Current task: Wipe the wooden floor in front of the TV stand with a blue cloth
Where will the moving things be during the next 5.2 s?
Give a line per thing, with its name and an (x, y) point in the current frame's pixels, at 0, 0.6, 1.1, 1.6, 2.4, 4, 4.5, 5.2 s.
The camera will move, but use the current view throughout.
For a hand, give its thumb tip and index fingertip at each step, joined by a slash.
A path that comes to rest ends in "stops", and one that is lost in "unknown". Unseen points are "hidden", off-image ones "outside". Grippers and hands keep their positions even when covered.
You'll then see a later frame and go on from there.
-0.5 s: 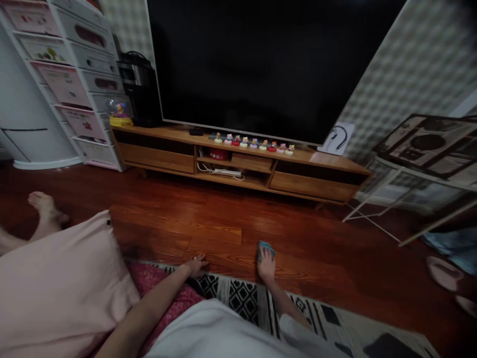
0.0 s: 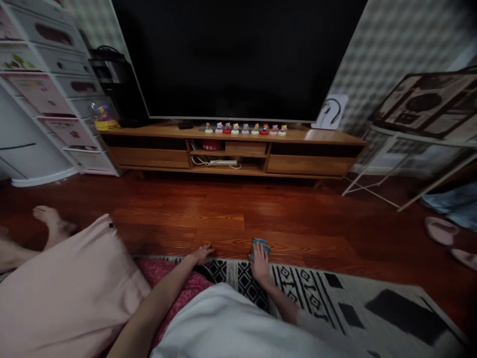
blue cloth: (260, 250) (286, 236) (241, 246) (301, 244) (211, 223) (154, 213) (196, 202) (175, 201)
left hand: (212, 263)/(215, 250) (210, 263)/(214, 251) (210, 261)/(213, 251) (211, 262)/(213, 252) (202, 249)/(198, 233) (169, 210)/(160, 207) (205, 206)/(202, 199) (180, 206)/(179, 198)
right hand: (250, 256)/(252, 245) (277, 241)/(279, 231) (233, 254)/(235, 240) (289, 245)/(297, 237) (203, 230)/(206, 220) (234, 229)/(232, 218) stops

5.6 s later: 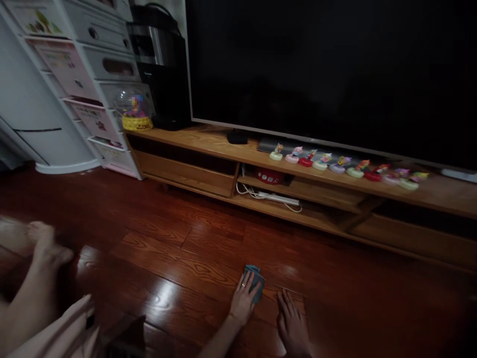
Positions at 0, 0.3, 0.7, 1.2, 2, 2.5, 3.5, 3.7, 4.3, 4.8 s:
blue cloth: (253, 281) (206, 273) (191, 289) (223, 295) (206, 288) (237, 320) (222, 306) (169, 308) (232, 318) (222, 320)
left hand: (253, 301)/(260, 281) (202, 289)/(211, 272) (188, 300)/(187, 281) (217, 317)/(225, 295) (202, 309)/(212, 288) (240, 341)/(247, 318) (222, 329)/(230, 306) (179, 315)/(182, 294) (238, 341)/(241, 317) (229, 345)/(233, 320)
right hand: (281, 313)/(276, 293) (284, 318)/(278, 297) (293, 335)/(284, 311) (293, 334)/(284, 310) (293, 335)/(288, 312) (292, 336)/(288, 313) (292, 339)/(287, 313) stops

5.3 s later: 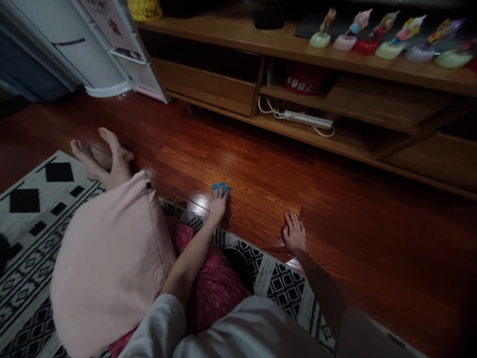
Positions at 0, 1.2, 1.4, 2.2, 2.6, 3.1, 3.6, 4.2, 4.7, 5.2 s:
blue cloth: (221, 191) (232, 209) (233, 196) (229, 197) (231, 200) (229, 204) (227, 193) (229, 192) (229, 204) (226, 196)
left hand: (221, 202)/(227, 194) (236, 216)/(239, 208) (232, 206)/(239, 197) (229, 204)/(235, 199) (233, 208)/(236, 201) (231, 210)/(233, 204) (228, 200)/(232, 193) (231, 200)/(235, 192) (232, 212)/(235, 204) (227, 204)/(232, 197)

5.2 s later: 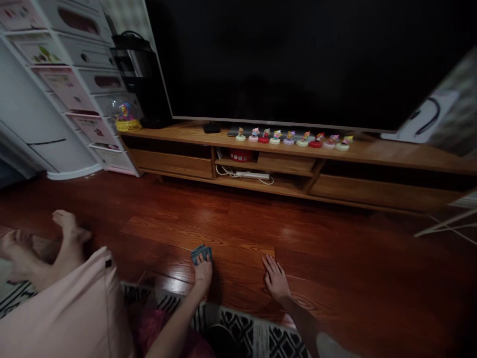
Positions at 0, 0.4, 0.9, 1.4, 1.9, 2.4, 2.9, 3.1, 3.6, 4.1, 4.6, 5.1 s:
blue cloth: (201, 257) (200, 259) (221, 270) (190, 261) (210, 257) (220, 266) (186, 261) (221, 269) (188, 259) (229, 265) (175, 267) (219, 265)
left hand: (203, 266)/(208, 256) (199, 270)/(205, 256) (222, 281)/(226, 269) (194, 269)/(198, 257) (207, 269)/(214, 258) (220, 278)/(227, 266) (191, 269)/(195, 258) (223, 281)/(228, 270) (191, 268)/(196, 257) (225, 279)/(234, 271) (182, 273)/(183, 266) (220, 278)/(226, 268)

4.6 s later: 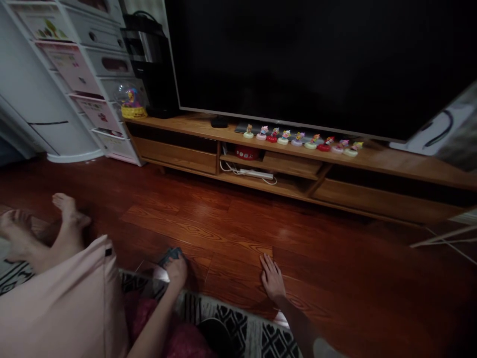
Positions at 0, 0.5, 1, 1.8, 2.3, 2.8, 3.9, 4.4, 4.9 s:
blue cloth: (172, 259) (216, 260) (182, 265) (184, 252) (223, 257) (215, 258) (233, 263) (249, 286) (242, 272)
left hand: (179, 265)/(180, 258) (217, 273)/(223, 264) (191, 270)/(193, 268) (188, 263)/(193, 253) (219, 273)/(230, 259) (208, 279)/(205, 257) (207, 295)/(205, 269) stops
right hand: (265, 272)/(259, 256) (264, 273)/(260, 257) (265, 273)/(259, 256) (265, 273)/(259, 256) (265, 272)/(259, 256) (241, 276)/(237, 257) (228, 279)/(223, 259) (251, 311)/(240, 284) (241, 287)/(233, 266)

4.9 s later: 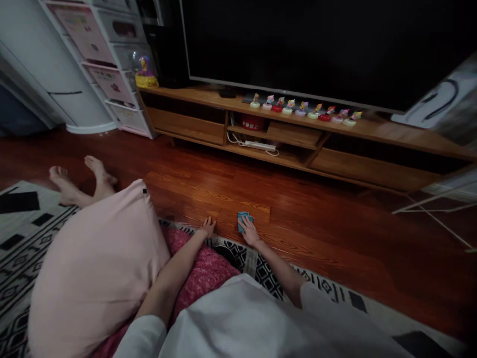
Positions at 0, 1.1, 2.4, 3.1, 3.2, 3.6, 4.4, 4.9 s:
blue cloth: (245, 223) (248, 226) (250, 234) (246, 231) (245, 233) (243, 212) (243, 218) (236, 215)
right hand: (244, 233)/(238, 218) (246, 237)/(240, 222) (249, 247)/(241, 232) (243, 242)/(239, 228) (242, 245)/(237, 230) (238, 221)/(236, 208) (240, 228)/(235, 215) (232, 225)/(228, 213)

